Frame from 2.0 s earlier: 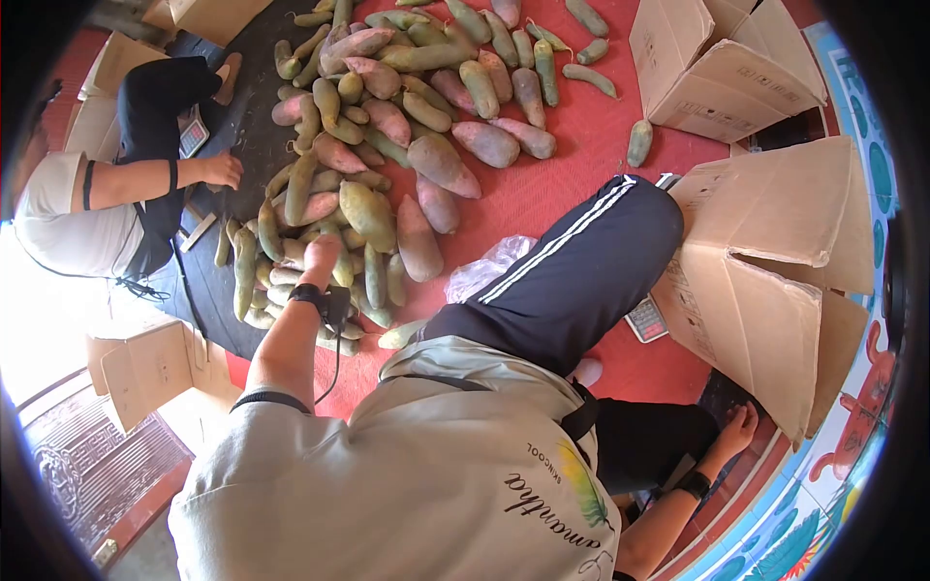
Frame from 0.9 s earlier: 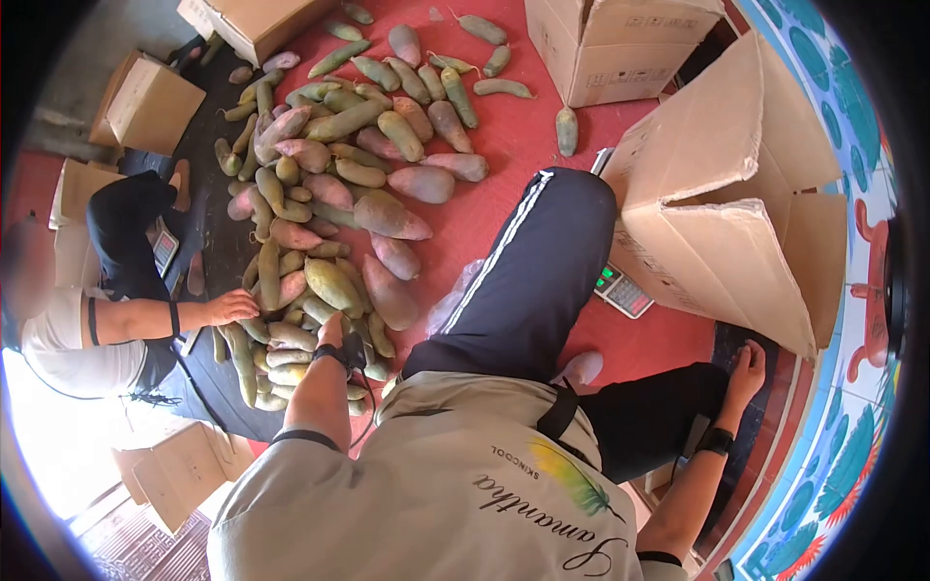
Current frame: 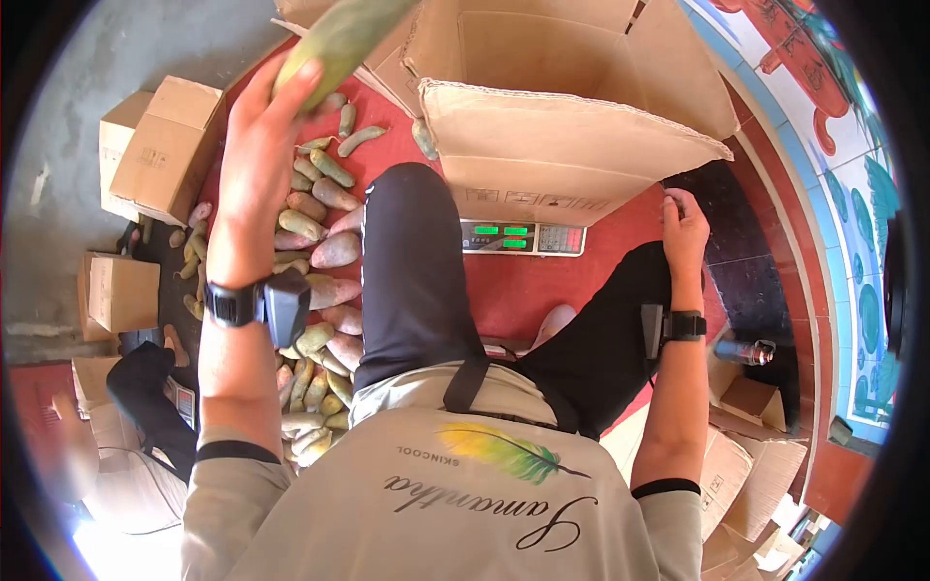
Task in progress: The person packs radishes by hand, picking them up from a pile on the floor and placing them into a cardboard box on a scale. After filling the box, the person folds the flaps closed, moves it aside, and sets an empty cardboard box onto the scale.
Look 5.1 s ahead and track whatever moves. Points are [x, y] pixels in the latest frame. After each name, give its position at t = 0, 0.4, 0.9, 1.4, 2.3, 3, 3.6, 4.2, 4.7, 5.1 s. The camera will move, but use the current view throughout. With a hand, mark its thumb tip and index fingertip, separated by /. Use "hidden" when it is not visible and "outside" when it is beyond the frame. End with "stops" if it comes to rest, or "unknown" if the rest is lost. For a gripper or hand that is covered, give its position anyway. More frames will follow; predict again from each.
green radish: [341, 44] [532, 55] hidden hidden hidden hidden hidden hidden hidden hidden
left hand: [309, 64]/[323, 54] [523, 51]/[506, 18] [523, 59]/[513, 56] [517, 53]/[509, 49] [289, 235]/[287, 230] [330, 345]/[322, 324] [345, 345]/[344, 326] [351, 345]/[349, 332] [327, 342]/[328, 333] [295, 339]/[276, 328]
right hand: [669, 199]/[668, 193] [667, 200]/[667, 194] [651, 191]/[656, 181] [650, 190]/[655, 183] [662, 198]/[663, 192] [655, 197]/[656, 192] stops

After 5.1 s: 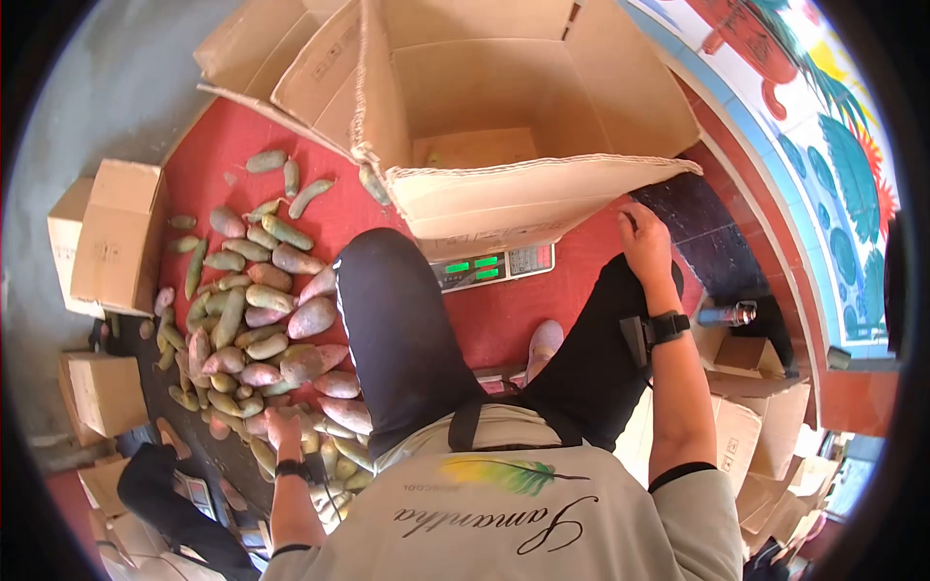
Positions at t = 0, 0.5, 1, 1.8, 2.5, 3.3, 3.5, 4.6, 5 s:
large plump green radish: [296, 427] [228, 300] [437, 60] [505, 94] [513, 115] hidden hidden hidden hidden
left hand: [295, 416]/[273, 409] [204, 333]/[183, 324] [326, 37]/[304, 7] [504, 76]/[498, 52] [502, 100]/[510, 78] [628, 205]/[570, 174] [499, 222]/[492, 178] [500, 204]/[495, 187] [483, 275]/[495, 233]
right hand: [625, 216]/[625, 212] [631, 216]/[633, 206] [634, 215]/[637, 204] [606, 206]/[621, 195] [611, 207]/[626, 198] stops

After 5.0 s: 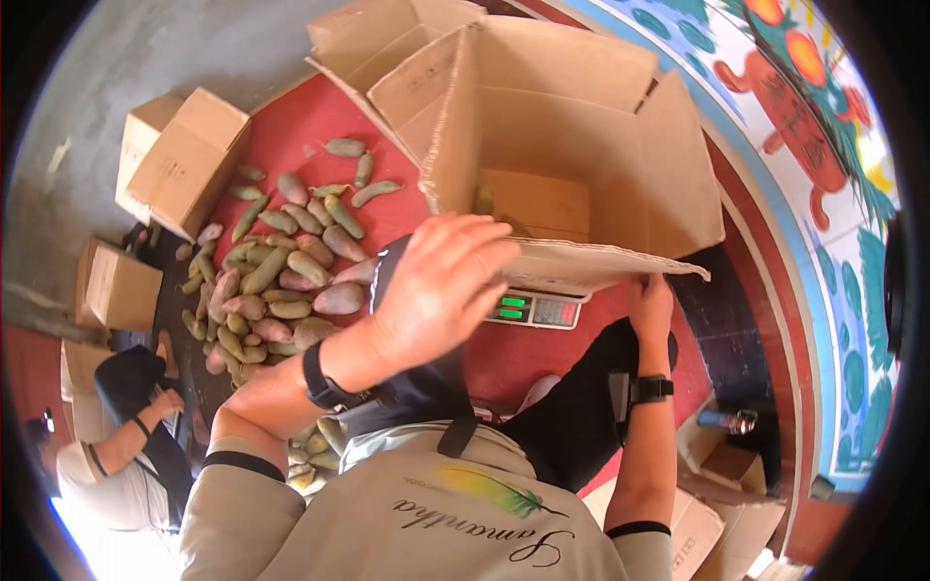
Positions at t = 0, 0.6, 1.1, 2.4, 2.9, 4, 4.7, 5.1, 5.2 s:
purple-pink radish: hidden [336, 365] [336, 365] [336, 365] [336, 365] [325, 364] [301, 297] [357, 144] [429, 133]
left hand: [493, 286]/[510, 251] [374, 567]/[405, 554] outside [311, 407]/[308, 404] [346, 396]/[345, 378] [336, 377]/[336, 358] [262, 307]/[274, 292] [290, 166]/[312, 129] [391, 138]/[394, 97]
right hand: [638, 280]/[642, 273] [641, 282]/[644, 271] [642, 285]/[646, 267] [648, 293]/[650, 282] [655, 288]/[657, 277] [667, 296]/[666, 289] [664, 296]/[670, 281] stops

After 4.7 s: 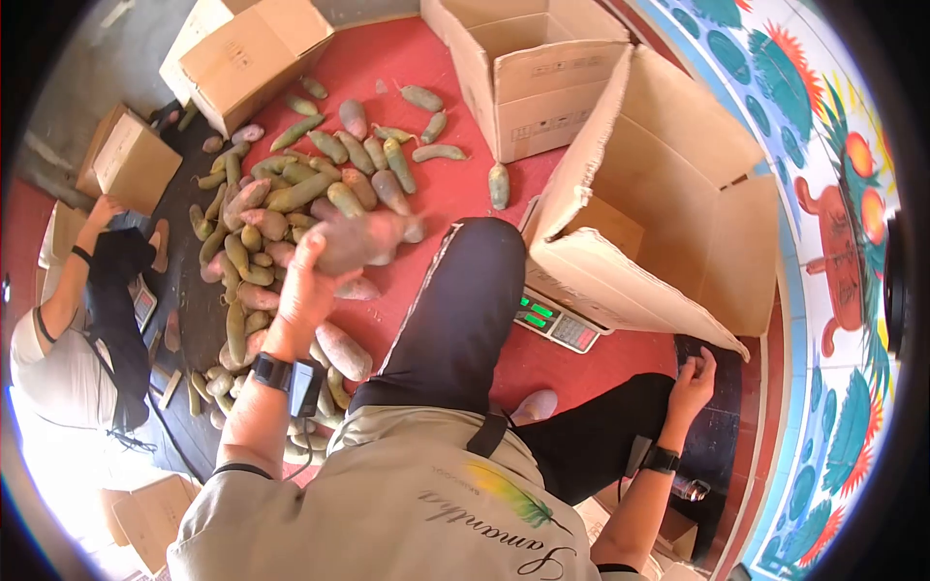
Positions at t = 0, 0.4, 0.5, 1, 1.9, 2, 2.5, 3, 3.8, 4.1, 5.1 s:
purple-pink radish: [360, 240] [566, 124] [642, 158] [633, 245] hidden hidden hidden hidden hidden hidden hidden
slender green radish: [317, 383] [317, 383] [317, 383] [317, 383] [317, 383] [317, 383] [317, 383] [317, 383] [319, 364] [326, 379] [337, 381]
left hand: [316, 237]/[330, 224] [529, 114]/[529, 81] [647, 158]/[628, 107] [641, 267]/[649, 225] [513, 215]/[526, 199] [448, 223]/[452, 211] [304, 347]/[300, 348] [325, 402]/[310, 387] [343, 380]/[328, 373] [340, 379]/[319, 363] [319, 368]/[317, 370]
right hand: [693, 360]/[701, 349] [690, 357]/[701, 346] [690, 357]/[703, 345] [675, 347]/[697, 338] [678, 341]/[694, 334] [678, 343]/[697, 333] [686, 348]/[697, 340] [688, 352]/[696, 346] stops

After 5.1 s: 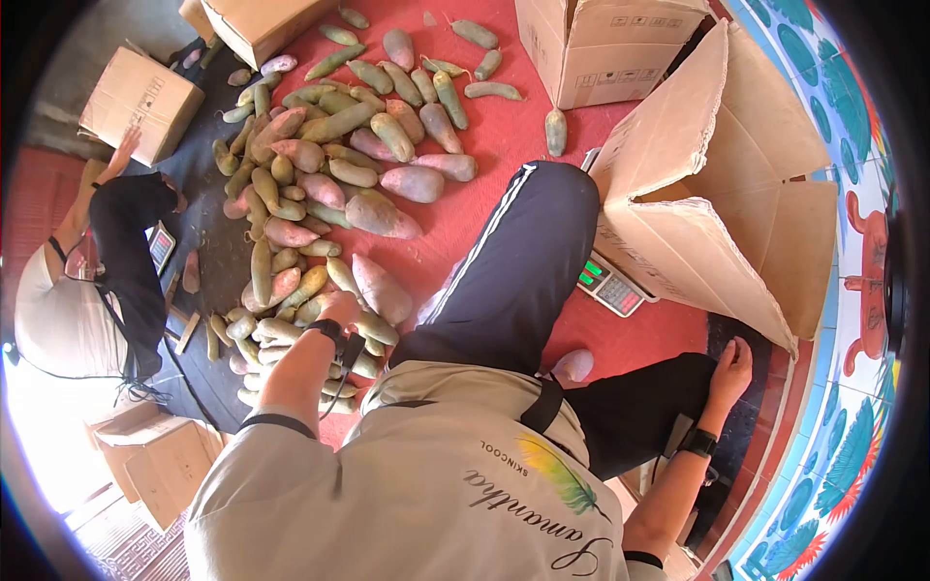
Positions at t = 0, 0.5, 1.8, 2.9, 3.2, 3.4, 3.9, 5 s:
large tapered pink radish: [381, 289] [381, 289] [381, 289] [382, 288] [392, 274] [406, 258] stops
left hand: [352, 310]/[349, 312] [388, 307]/[376, 319] [752, 182]/[747, 189] [388, 306]/[385, 309] [387, 275]/[390, 280] [370, 292]/[373, 289] [369, 313]/[357, 298] [362, 255]/[362, 250]

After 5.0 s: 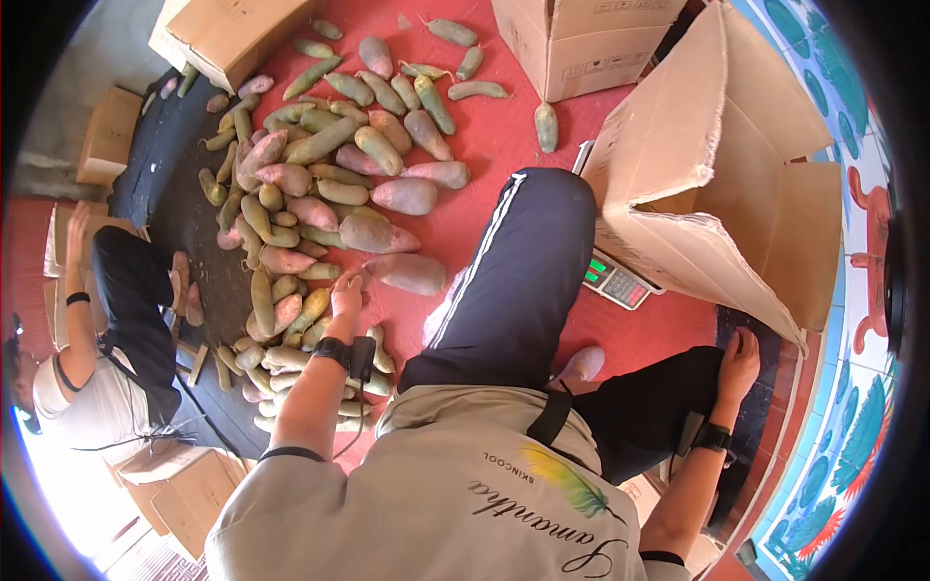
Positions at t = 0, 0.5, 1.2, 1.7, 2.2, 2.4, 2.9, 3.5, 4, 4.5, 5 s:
pale green radish: [352, 285] [420, 141] [800, 231] hidden hidden hidden hidden hidden hidden hidden hidden
long green radish: [262, 301] [262, 301] [262, 301] [262, 301] [262, 301] [262, 301] [262, 301] [266, 292] [275, 294] [386, 273] [594, 116]
left hand: [361, 277]/[361, 272] [396, 174]/[394, 148] [768, 192]/[785, 197] [718, 184]/[742, 176] [366, 264]/[367, 263] [356, 327]/[356, 326] [342, 337]/[328, 326] [278, 320]/[264, 313] [299, 297]/[291, 305] [383, 285]/[387, 281] [589, 207]/[582, 141]

